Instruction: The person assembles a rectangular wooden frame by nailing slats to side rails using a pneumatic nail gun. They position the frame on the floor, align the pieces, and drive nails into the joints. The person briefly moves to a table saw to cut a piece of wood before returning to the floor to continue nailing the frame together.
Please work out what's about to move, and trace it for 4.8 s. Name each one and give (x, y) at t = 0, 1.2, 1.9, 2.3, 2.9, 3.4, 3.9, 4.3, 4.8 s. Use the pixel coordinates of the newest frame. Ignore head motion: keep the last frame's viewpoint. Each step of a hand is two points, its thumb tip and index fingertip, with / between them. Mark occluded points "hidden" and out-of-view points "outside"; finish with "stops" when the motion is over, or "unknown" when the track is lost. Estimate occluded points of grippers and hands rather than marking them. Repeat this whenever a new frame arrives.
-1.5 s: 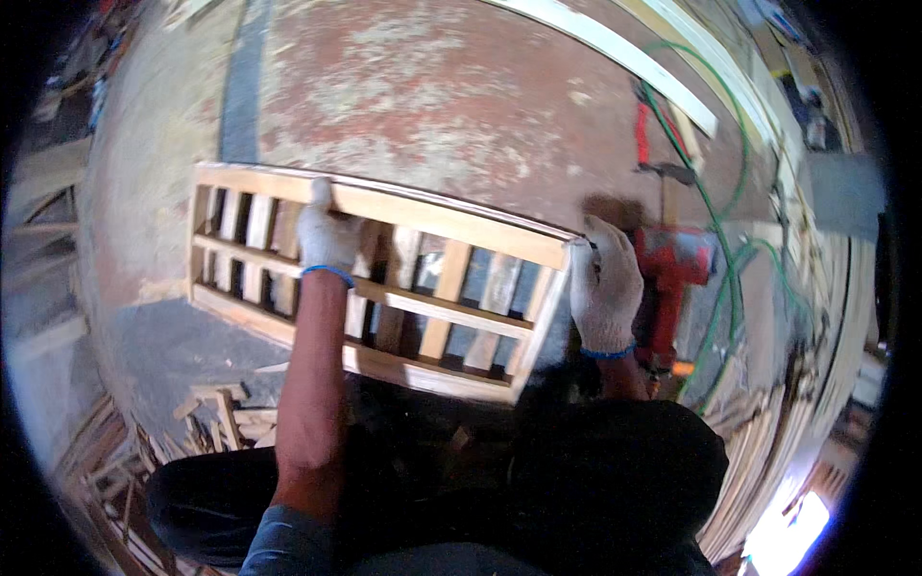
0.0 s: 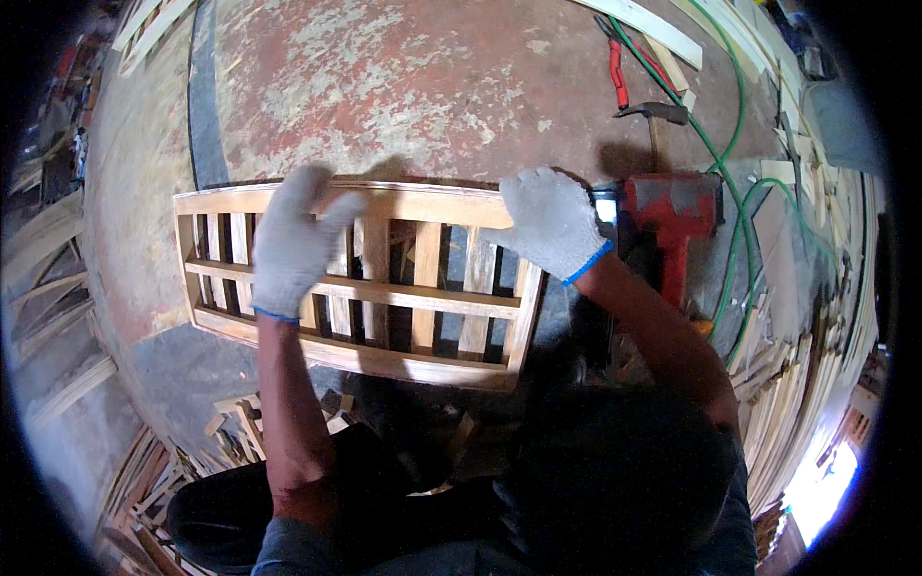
slatted wooden frame: (357, 285) (393, 270) (385, 275) stops
red pneumatic nail gun: (663, 230) (652, 234) (640, 269) (642, 274) stops
left hand: (359, 199)/(329, 173) (398, 220)/(420, 174) (395, 224)/(416, 177) (399, 222)/(419, 174) stops
right hand: (489, 230)/(516, 201) (656, 244)/(655, 263) (658, 300)/(645, 322) (658, 303)/(649, 328) (653, 308)/(628, 309) (659, 304)/(642, 322) (662, 306)/(637, 314) (661, 300)/(625, 295) (661, 300)/(628, 304)

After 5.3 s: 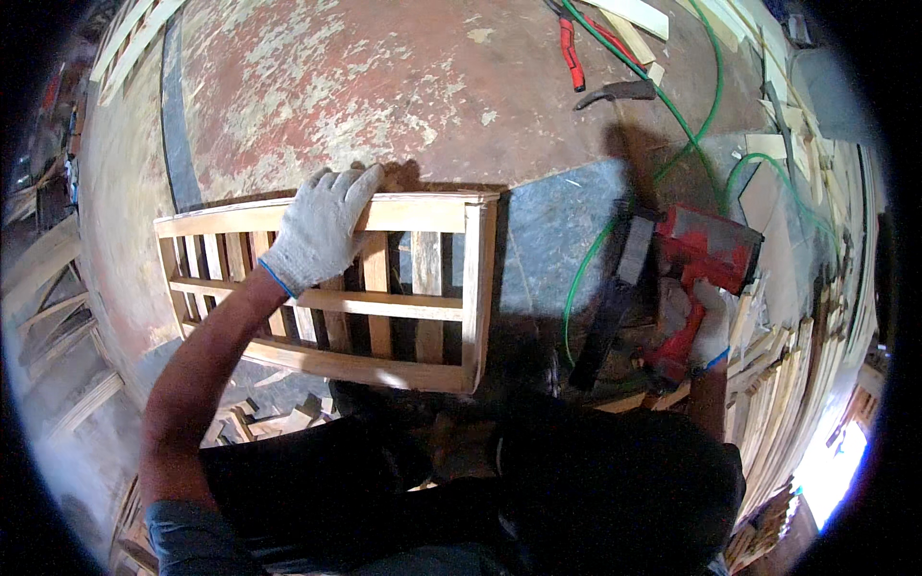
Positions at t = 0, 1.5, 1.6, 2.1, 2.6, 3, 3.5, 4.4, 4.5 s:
slatted wooden frame: (331, 289) (309, 285) (291, 254) (273, 153) (284, 163) (280, 175) (279, 175) (285, 184) (288, 190)
red pneumatic nail gun: (683, 278) (677, 382) stops
claw hammer with wooden handle: (632, 141) (632, 141) (632, 141) (632, 141) (636, 134) (643, 132) hidden (819, 217) (732, 217)
left hand: (364, 231)/(375, 167) (191, 212)/(221, 204) (166, 220)/(193, 204) (140, 230)/(146, 208) (146, 267)/(160, 240) (142, 273)/(158, 246) (149, 261)/(172, 232) (159, 256)/(167, 232) (156, 252)/(168, 226)
right hand: (699, 283)/(689, 289) (438, 284)/(500, 217) (431, 265)/(495, 185) (623, 134)/(649, 130) (630, 175)/(645, 171) (634, 182)/(650, 184) (825, 107)/(787, 82) (762, 287)/(785, 248) (730, 289)/(749, 250)

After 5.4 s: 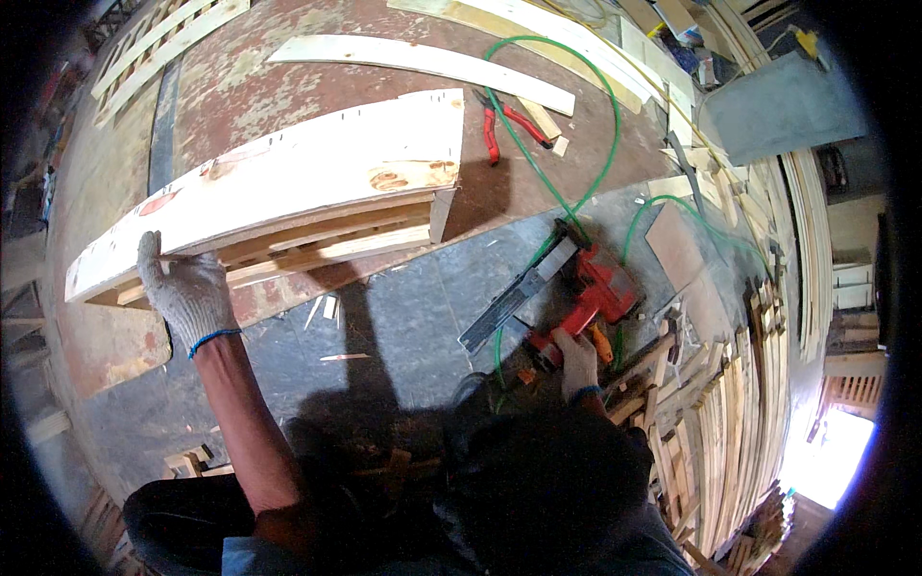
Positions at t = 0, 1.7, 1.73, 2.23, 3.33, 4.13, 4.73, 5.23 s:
slatted wooden frame: (285, 199) (268, 214) (268, 214) (268, 215) (297, 239) (323, 245) (320, 248) (323, 255)
red pneumatic nail gun: (573, 295) (675, 156) (674, 152) (683, 227) (557, 297) stops
claw hammer with wooden handle: (651, 346) (651, 346) (651, 346) (651, 346) (651, 346) (650, 338) (661, 330) (526, 300)
left hand: (151, 234)/(159, 223) (154, 234)/(158, 221) (154, 234)/(158, 221) (157, 232)/(164, 219) (221, 156)/(213, 138) (449, 254)/(451, 262) (433, 225)/(445, 229) (432, 214)/(435, 226)
right hand: (564, 329)/(558, 327) (720, 244)/(724, 251) (721, 239)/(726, 249) (694, 290)/(682, 273) (651, 329)/(668, 318) (641, 345)/(649, 359) (660, 349)/(669, 347) (525, 340)/(526, 345)

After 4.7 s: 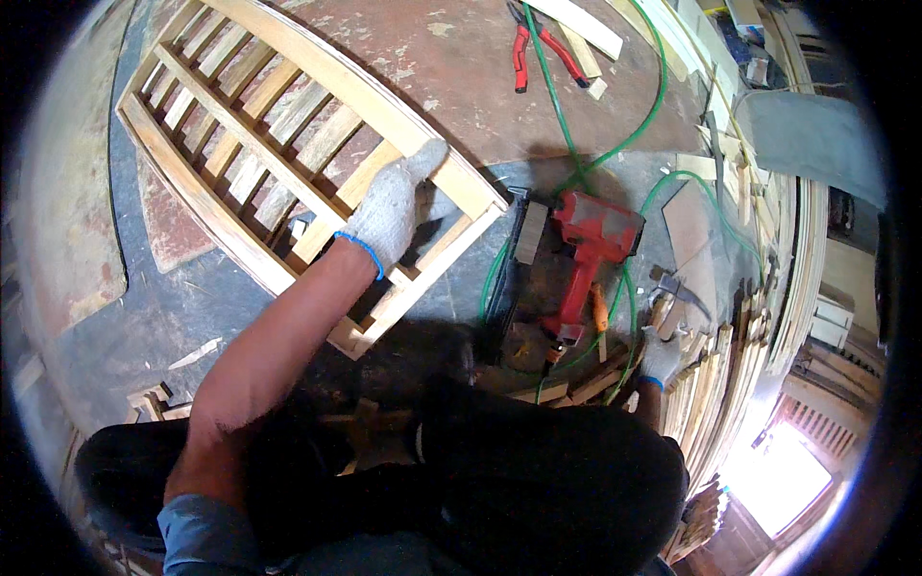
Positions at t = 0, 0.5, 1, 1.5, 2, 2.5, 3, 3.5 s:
claw hammer with wooden handle: (668, 317) (565, 268) (507, 274) (549, 275) (543, 276) (550, 263) (525, 268) (653, 255)
left hand: (438, 146)/(450, 152) (439, 131)/(438, 146) (436, 130)/(437, 149) (440, 133)/(438, 146) (440, 129)/(442, 147) (438, 132)/(438, 148) (440, 141)/(438, 151) (376, 87)/(383, 94)
right hand: (651, 326)/(659, 327) (526, 299)/(526, 304) (490, 314)/(496, 320) (516, 302)/(521, 300) (505, 305)/(514, 308) (513, 304)/(515, 313) (505, 305)/(513, 310) (645, 266)/(650, 265)

